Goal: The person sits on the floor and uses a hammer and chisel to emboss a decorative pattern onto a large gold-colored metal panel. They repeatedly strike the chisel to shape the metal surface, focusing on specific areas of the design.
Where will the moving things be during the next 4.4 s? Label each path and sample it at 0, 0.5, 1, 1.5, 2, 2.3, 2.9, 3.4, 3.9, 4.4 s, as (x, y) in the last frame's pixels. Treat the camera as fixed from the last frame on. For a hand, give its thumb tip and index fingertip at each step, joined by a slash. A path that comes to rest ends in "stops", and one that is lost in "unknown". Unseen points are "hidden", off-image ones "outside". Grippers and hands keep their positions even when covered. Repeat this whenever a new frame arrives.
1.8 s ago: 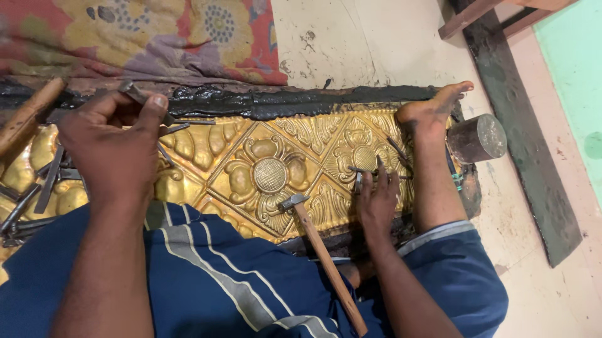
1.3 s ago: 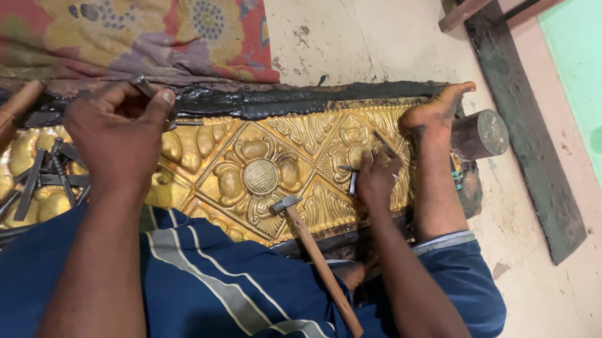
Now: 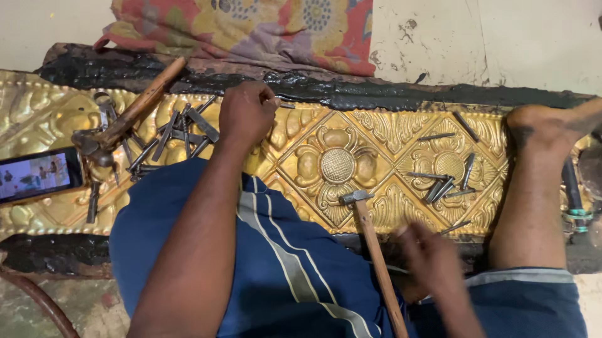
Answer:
large ball-peen hammer with dark wooden handle: (134, 111) (134, 111) (134, 111) (148, 109) (270, 132) (406, 191) (464, 202) (448, 203) (456, 206) (456, 206)
thick steel chisel: hidden (242, 139) (242, 139) (242, 139) (242, 139) (242, 139) (291, 127) (318, 134) (318, 134) (276, 77)
wide flat steel chisel: (203, 124) (203, 124) (203, 124) (203, 124) (203, 124) (203, 124) (203, 124) (202, 98) (200, 68) (197, 138)
pointed steel punch: (468, 172) (470, 174) (461, 154) (448, 146) stops
left hand: (276, 104)/(271, 103) (228, 74)/(228, 54) (279, 101)/(281, 96) (132, 129)/(120, 116) (247, 129)/(250, 125) (378, 162)/(394, 153) (289, 139)/(283, 127) (231, 133)/(202, 117) (218, 76)/(184, 38) (292, 83)/(279, 59)
right hand: (399, 237)/(405, 229) (439, 174)/(468, 167) (417, 164)/(442, 149) (412, 237)/(418, 217) (401, 221)/(426, 194) (402, 218)/(413, 193) (457, 221)/(450, 217) (440, 219)/(435, 218) (322, 166)/(333, 138) (296, 183)/(291, 154)

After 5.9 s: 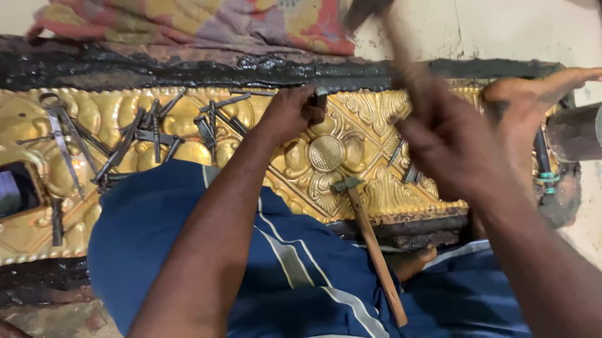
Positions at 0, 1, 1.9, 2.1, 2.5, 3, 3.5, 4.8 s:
large ball-peen hammer with dark wooden handle: (403, 56) (371, 119) (424, 142) (375, 143) (420, 83) (470, 36) (479, 143) (382, 170)
thick steel chisel: (320, 100) (306, 116) (314, 119) (312, 115) (312, 103) (313, 105) (318, 123) (330, 150)
left hand: (319, 116)/(321, 89) (306, 118)/(312, 109) (309, 125)/(317, 114) (312, 119)/(324, 108) (314, 115)/(320, 107) (312, 118)/(318, 106) (316, 130)/(322, 116) (319, 143)/(340, 131)
right hand: (400, 135)/(400, 113) (385, 156)/(386, 136) (402, 171)/(409, 151) (386, 178)/(399, 166) (418, 145)/(435, 139) (441, 117)/(448, 89) (441, 160)/(462, 141) (387, 197)/(391, 181)

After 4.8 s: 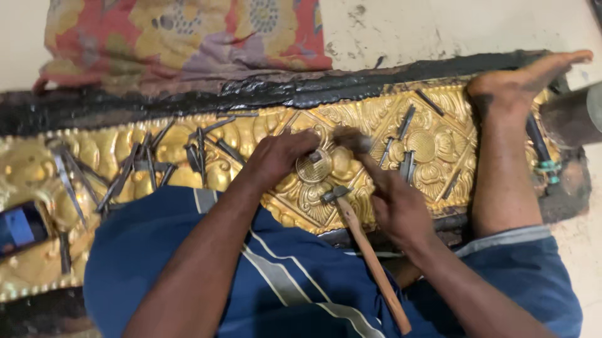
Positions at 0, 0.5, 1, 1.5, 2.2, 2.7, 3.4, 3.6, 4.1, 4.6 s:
large ball-peen hammer with dark wooden handle: (372, 169) (419, 147) (373, 112) (409, 85) (395, 130) (514, 120) (457, 133) (372, 164) (419, 144) (360, 109)
thick steel chisel: (314, 155) (276, 88) (307, 101) (318, 105) (320, 113) (329, 115) (329, 120) (315, 137) (286, 90) (310, 105)
left hand: (302, 149)/(322, 135) (290, 101)/(286, 92) (312, 116)/(309, 102) (321, 113)/(314, 101) (320, 121)/(322, 101) (324, 133)/(324, 116) (318, 129)/(313, 127) (306, 144)/(319, 129) (289, 101)/(290, 90) (309, 115)/(306, 95)
right hand: (378, 197)/(382, 180) (397, 172)/(406, 166) (376, 144)/(380, 127) (413, 123)/(415, 115) (405, 167)/(414, 154) (451, 142)/(463, 123) (410, 172)/(416, 169) (386, 189)/(391, 174) (395, 171)/(405, 158) (362, 137)/(363, 125)

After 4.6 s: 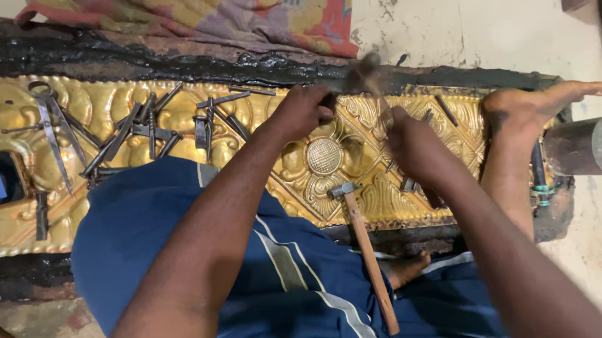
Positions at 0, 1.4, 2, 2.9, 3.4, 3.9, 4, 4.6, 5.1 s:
large ball-peen hammer with dark wooden handle: (386, 111) (355, 120) (396, 80) (405, 120) (456, 230) (373, 150) (405, 142) (380, 162) (545, 103)
thick steel chisel: (327, 100) (308, 112) (309, 115) (312, 116) (317, 130) (326, 129) (329, 127) (324, 127) (311, 106)
left hand: (325, 109)/(325, 88) (315, 113)/(317, 104) (311, 122)/(317, 109) (307, 130)/(318, 113) (310, 132)/(321, 115) (319, 129)/(324, 120) (320, 129)/(324, 118) (319, 128)/(324, 116) (306, 119)/(312, 102)
right hand: (384, 138)/(385, 127) (362, 133)/(364, 115) (399, 136)/(419, 118) (395, 160)/(405, 146) (397, 177)/(397, 168) (382, 177)/(390, 165) (401, 168)/(410, 154) (383, 179)/(391, 166) (471, 148)/(474, 138)

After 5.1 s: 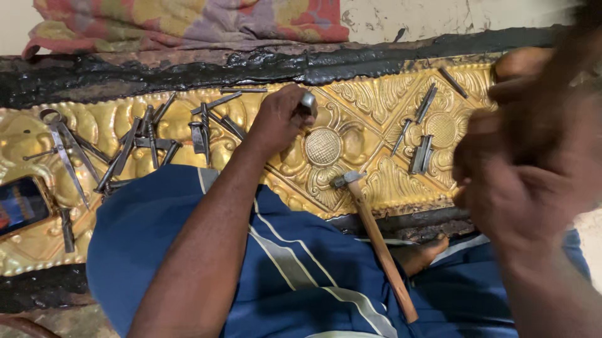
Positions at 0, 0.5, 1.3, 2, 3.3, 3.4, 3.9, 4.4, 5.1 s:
large ball-peen hammer with dark wooden handle: (555, 80) (549, 117) (502, 95) (422, 57) (365, 154) (387, 146) (468, 229) (506, 99) (383, 92)
thick steel chisel: (307, 103) (313, 105) (322, 108) (306, 104) (323, 123) (322, 131) (338, 132) (310, 85) (333, 93)
left hand: (303, 117)/(307, 100) (312, 117)/(307, 102) (319, 119)/(315, 97) (304, 121)/(310, 97) (313, 126)/(321, 115) (315, 126)/(324, 118) (326, 125)/(337, 123) (308, 94)/(310, 65) (326, 107)/(330, 82)
right hand: (471, 139)/(476, 126) (416, 131)/(420, 115) (479, 49)/(472, 49) (411, 131)/(418, 114) (392, 176)/(387, 160) (396, 171)/(401, 159) (401, 175)/(405, 176) (458, 152)/(476, 146) (396, 116)/(401, 99)

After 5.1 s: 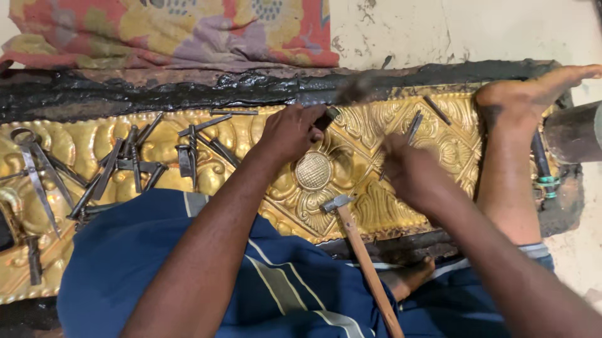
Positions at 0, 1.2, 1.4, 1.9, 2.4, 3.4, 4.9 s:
large ball-peen hammer with dark wooden handle: (378, 124) (388, 123) (458, 100) (364, 141) (415, 159) (555, 165) (422, 97)
thick steel chisel: (325, 118) (303, 116) (306, 124) (302, 132) (316, 136) (311, 117) (304, 114)
left hand: (319, 132)/(323, 108) (304, 128)/(305, 97) (303, 137)/(308, 120) (301, 140)/(303, 126) (308, 147)/(315, 133) (309, 132)/(311, 101) (299, 133)/(308, 108)
right hand: (391, 148)/(395, 131) (385, 163)/(391, 144) (405, 147)/(416, 121) (380, 172)/(383, 154) (396, 181)/(404, 167) (479, 148)/(471, 147) (404, 159)/(411, 138)

